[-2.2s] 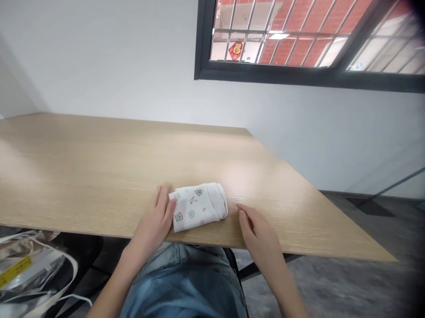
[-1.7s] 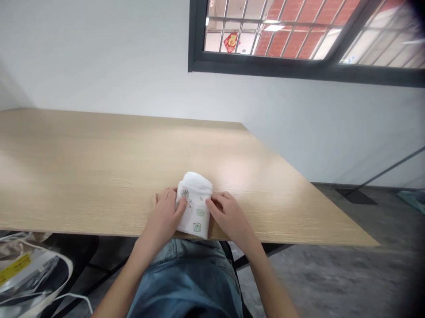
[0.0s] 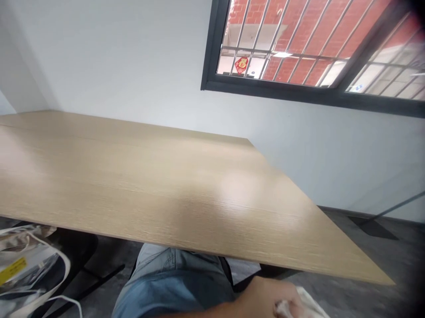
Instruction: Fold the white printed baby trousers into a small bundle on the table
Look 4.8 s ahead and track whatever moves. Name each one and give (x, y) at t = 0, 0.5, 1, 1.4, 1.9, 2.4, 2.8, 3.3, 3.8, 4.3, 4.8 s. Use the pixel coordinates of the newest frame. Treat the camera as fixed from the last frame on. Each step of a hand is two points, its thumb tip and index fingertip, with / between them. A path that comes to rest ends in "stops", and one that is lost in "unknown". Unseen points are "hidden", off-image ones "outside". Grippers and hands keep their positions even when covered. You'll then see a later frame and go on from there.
white printed baby trousers: (305, 307) (337, 297) (221, 214) (196, 203) (199, 182) (198, 182) (198, 182) (198, 182) (204, 182) (199, 182) (168, 199)
left hand: outside (286, 292)/(295, 280) (179, 173)/(193, 178) (178, 190)/(177, 186) (183, 171)/(181, 165) unknown

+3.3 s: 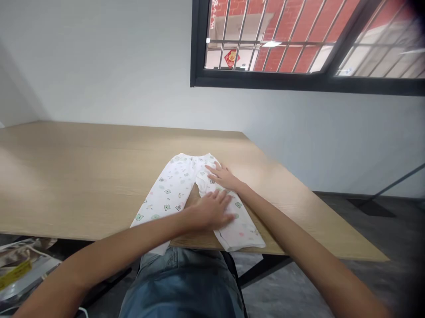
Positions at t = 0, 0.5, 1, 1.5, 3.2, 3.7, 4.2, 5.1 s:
white printed baby trousers: (196, 178) (198, 178) (191, 179) (164, 199) (186, 206) (189, 211) (187, 190) (188, 209)
left hand: (236, 219)/(231, 199) (264, 251)/(261, 234) (211, 222)/(210, 223) (140, 230)/(143, 223) (162, 255)/(168, 249) (183, 173)/(185, 177) (195, 194)/(209, 194) (171, 251)/(185, 218)
right hand: (208, 175)/(205, 166) (218, 164)/(214, 159) (214, 151)/(207, 151) (172, 167)/(167, 161) (210, 256)/(198, 252) (210, 184)/(205, 176) (187, 216)/(182, 211) (207, 257)/(195, 220)

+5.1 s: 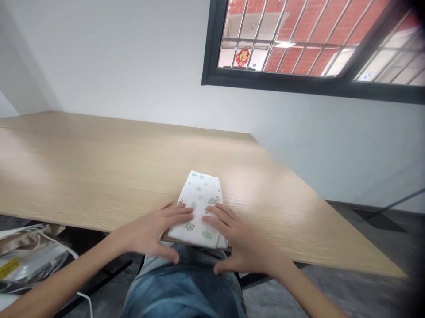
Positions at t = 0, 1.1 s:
left hand: (181, 249)/(195, 217) (173, 207)/(170, 190)
right hand: (216, 259)/(205, 221) (241, 218)/(234, 215)

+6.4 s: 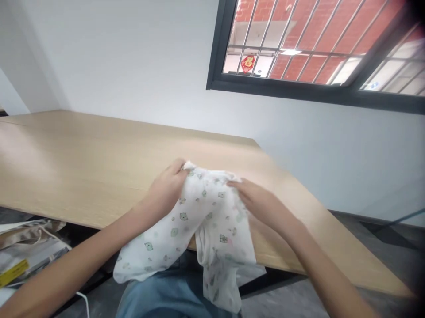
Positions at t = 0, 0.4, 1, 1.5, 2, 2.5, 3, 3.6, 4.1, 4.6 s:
white printed baby trousers: (203, 216) (201, 187) (202, 181) (201, 182) (201, 182) (201, 182) (204, 181) (183, 196) (187, 202) (210, 213)
left hand: (175, 181)/(188, 181) (190, 174)/(188, 168) (188, 179)/(188, 174) (187, 236)/(191, 211) (210, 225)/(208, 206) (279, 295)/(263, 242) (260, 260)/(262, 246) (170, 215)/(169, 198) (166, 238)/(172, 225) (202, 231)/(207, 229)
right hand: (242, 194)/(227, 188) (223, 174)/(216, 167) (220, 165)/(213, 162) (180, 170)/(176, 166) (211, 171)/(204, 170) (211, 173)/(206, 168) unknown

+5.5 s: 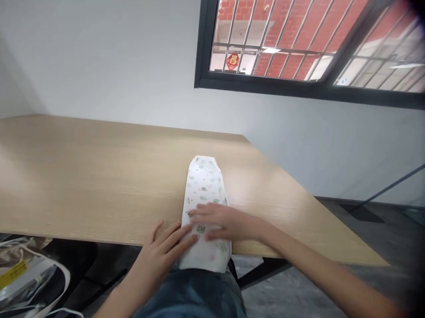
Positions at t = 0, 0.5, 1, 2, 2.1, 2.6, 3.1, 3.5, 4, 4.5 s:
white printed baby trousers: (205, 201) (206, 204) (200, 238) (204, 220) (204, 220) (195, 218) (199, 254) (198, 214) (199, 216) (201, 216)
left hand: (168, 246)/(197, 238) (186, 229)/(199, 226) unknown
right hand: (204, 239)/(188, 220) (234, 249)/(213, 240) (235, 265)/(217, 247) (160, 298)/(163, 236) (163, 296)/(163, 235) (201, 241)/(189, 233) (236, 286)/(208, 250) (217, 204)/(216, 208) (207, 209)/(207, 192) (208, 251)/(199, 242)

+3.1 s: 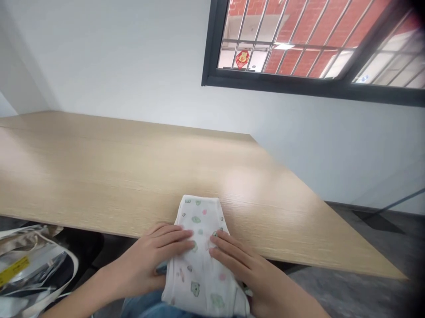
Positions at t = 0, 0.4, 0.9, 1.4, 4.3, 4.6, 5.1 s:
white printed baby trousers: (201, 252) (201, 213) (203, 215) (205, 215) (234, 206) (200, 218) (202, 180)
left hand: (176, 269)/(195, 242) (183, 204)/(176, 216) (194, 208)/(193, 192) (198, 194)/(196, 197) (185, 156)/(197, 160) (169, 186)/(177, 188) (184, 169)/(184, 163)
right hand: (238, 286)/(210, 248) (221, 204)/(220, 207) (211, 208)/(212, 191) (211, 249)/(202, 240) (295, 197)/(275, 196) (228, 192)/(216, 191) (225, 171)/(215, 165)

